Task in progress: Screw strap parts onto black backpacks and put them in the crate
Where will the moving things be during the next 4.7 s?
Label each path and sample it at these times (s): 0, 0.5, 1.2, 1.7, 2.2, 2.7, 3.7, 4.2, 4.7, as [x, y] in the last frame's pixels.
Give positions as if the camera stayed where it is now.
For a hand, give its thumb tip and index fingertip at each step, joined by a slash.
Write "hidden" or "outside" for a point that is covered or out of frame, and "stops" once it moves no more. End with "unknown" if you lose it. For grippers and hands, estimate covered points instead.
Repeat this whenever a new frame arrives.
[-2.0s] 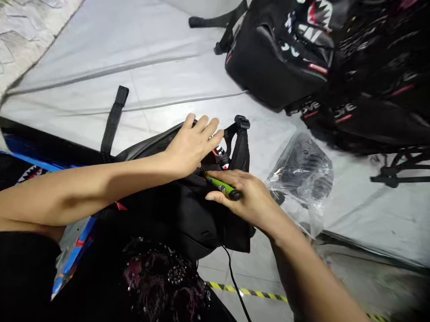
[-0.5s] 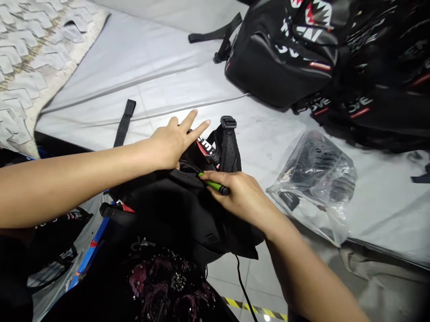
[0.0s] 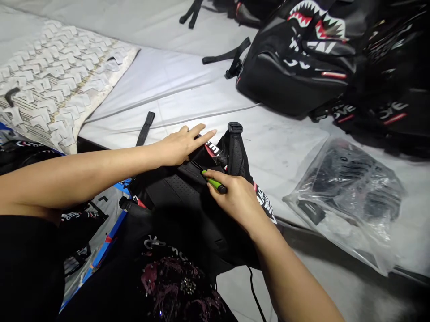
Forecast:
black shark-print backpack: [195, 204] [196, 208] [192, 210] [195, 203] [192, 202] [178, 197] [193, 200] [196, 208] [195, 230]
green pen-shaped tool: [214, 182] [211, 183] [197, 172] [199, 171] [192, 169] [185, 167] [297, 215] [382, 252] [265, 221]
small black and pink card: [312, 212] [312, 212] [312, 212] [312, 212] [312, 212] [312, 212] [304, 201] [330, 216] [225, 189]
left hand: [185, 155]/[215, 132] [173, 153]/[200, 124] [173, 153]/[198, 123] [172, 152]/[198, 126] [171, 153]/[198, 126] [173, 151]/[191, 122] [186, 152]/[203, 125] [212, 151]/[220, 118] [218, 204]/[219, 194]
right hand: [211, 184]/[201, 173] [206, 182]/[198, 174] [190, 170]/[185, 161] [192, 171]/[186, 164] [185, 167]/[179, 159] [183, 167]/[180, 160] [316, 214]/[305, 210] [359, 233]/[344, 226] [246, 207]/[235, 201]

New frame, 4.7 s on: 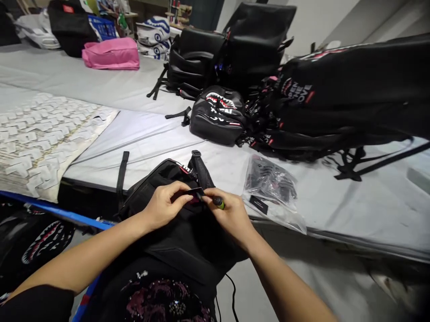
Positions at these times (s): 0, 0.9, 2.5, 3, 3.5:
black shark-print backpack: [181, 228] [173, 211] outside [225, 93] hidden
green pen-shaped tool: [218, 201] [172, 182] hidden [236, 202] [161, 197]
left hand: [190, 196]/[190, 192] [162, 190]/[154, 176] unknown
right hand: [206, 196]/[201, 195] [177, 184]/[171, 189] [249, 159]/[236, 132] [231, 202]/[223, 193] [154, 199]/[154, 189]

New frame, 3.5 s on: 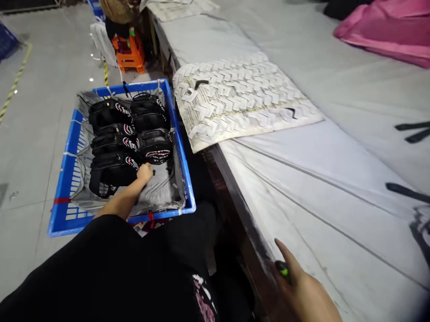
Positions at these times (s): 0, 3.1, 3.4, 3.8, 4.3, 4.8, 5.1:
black shark-print backpack: hidden hidden [374, 241] outside [368, 302] hidden outside
green pen-shaped tool: [283, 268] hidden hidden outside outside hidden outside

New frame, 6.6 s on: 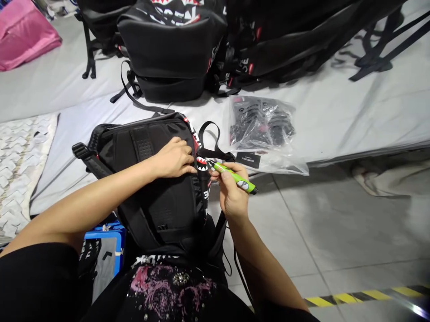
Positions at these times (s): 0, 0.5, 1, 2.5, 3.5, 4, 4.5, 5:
black shark-print backpack: [153, 183] [139, 181] [132, 179] [132, 176] [139, 192] [142, 238] [164, 217] [168, 213]
green pen-shaped tool: [233, 177] [209, 182] [196, 173] [192, 168] [194, 174] [185, 242] [172, 205] [173, 203]
left hand: [197, 171]/[185, 163] [172, 157]/[164, 151] [161, 160]/[166, 166] [161, 168]/[164, 168] [166, 180]/[161, 163] [169, 211]/[154, 195] [150, 165]/[146, 138] [154, 181]/[162, 141]
right hand: [220, 170]/[223, 164] [191, 174]/[194, 171] [179, 166]/[183, 174] [174, 166]/[179, 173] [177, 172]/[179, 170] [168, 211]/[142, 210] [157, 193]/[144, 187] [161, 196]/[154, 185]

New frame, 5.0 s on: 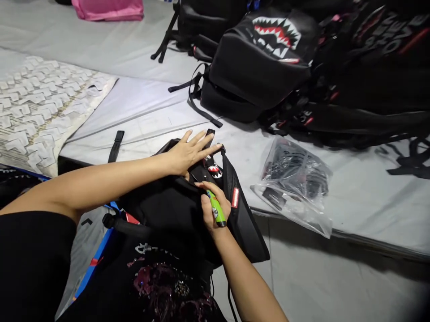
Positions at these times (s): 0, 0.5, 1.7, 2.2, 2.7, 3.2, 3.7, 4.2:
black shark-print backpack: [191, 213] [188, 204] [183, 201] [181, 201] [182, 201] [182, 201] [178, 204] [177, 205]
green pen-shaped tool: [216, 207] [214, 187] [203, 184] [199, 182] [200, 183] [203, 183] [198, 185] [184, 182]
left hand: [188, 178]/[218, 147] [187, 175]/[213, 146] [186, 169]/[205, 144] [186, 166]/[204, 143] [187, 168]/[204, 143] [187, 169]/[203, 143] [172, 172]/[186, 132] [166, 167]/[182, 135]
right hand: [202, 196]/[203, 183] [204, 180]/[204, 174] [197, 185]/[191, 180] [198, 184]/[191, 181] [196, 184]/[190, 178] [198, 184]/[191, 179] [194, 186]/[188, 181] [180, 184]/[176, 176]

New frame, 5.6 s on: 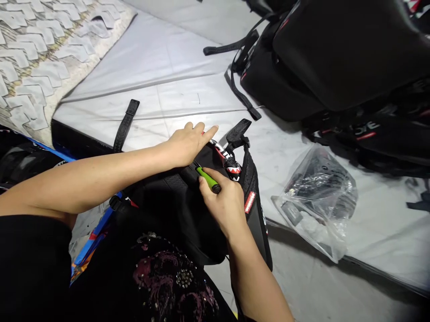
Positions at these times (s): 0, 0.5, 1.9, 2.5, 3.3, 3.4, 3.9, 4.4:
black shark-print backpack: [191, 204] [193, 203] [199, 203] [183, 195] [183, 199] [184, 202] [189, 203] [198, 211]
green pen-shaped tool: [208, 179] [206, 176] [207, 180] [204, 174] [271, 208] [281, 213] [343, 245] [222, 159]
small black and pink card: [292, 213] [292, 213] [292, 213] [292, 213] [295, 210] [295, 210] [301, 216] [209, 158]
left hand: [191, 151]/[216, 127] [191, 152]/[216, 128] [190, 152]/[216, 124] [193, 148]/[210, 120] [194, 146]/[206, 124] [194, 146]/[205, 124] [195, 153]/[210, 125] [179, 166]/[176, 136]
right hand: [201, 177]/[199, 167] [200, 176]/[198, 166] [202, 177]/[198, 167] [203, 175]/[198, 170] [296, 224]/[292, 211] [298, 225]/[291, 215] [321, 224]/[302, 214] [219, 163]/[211, 155]

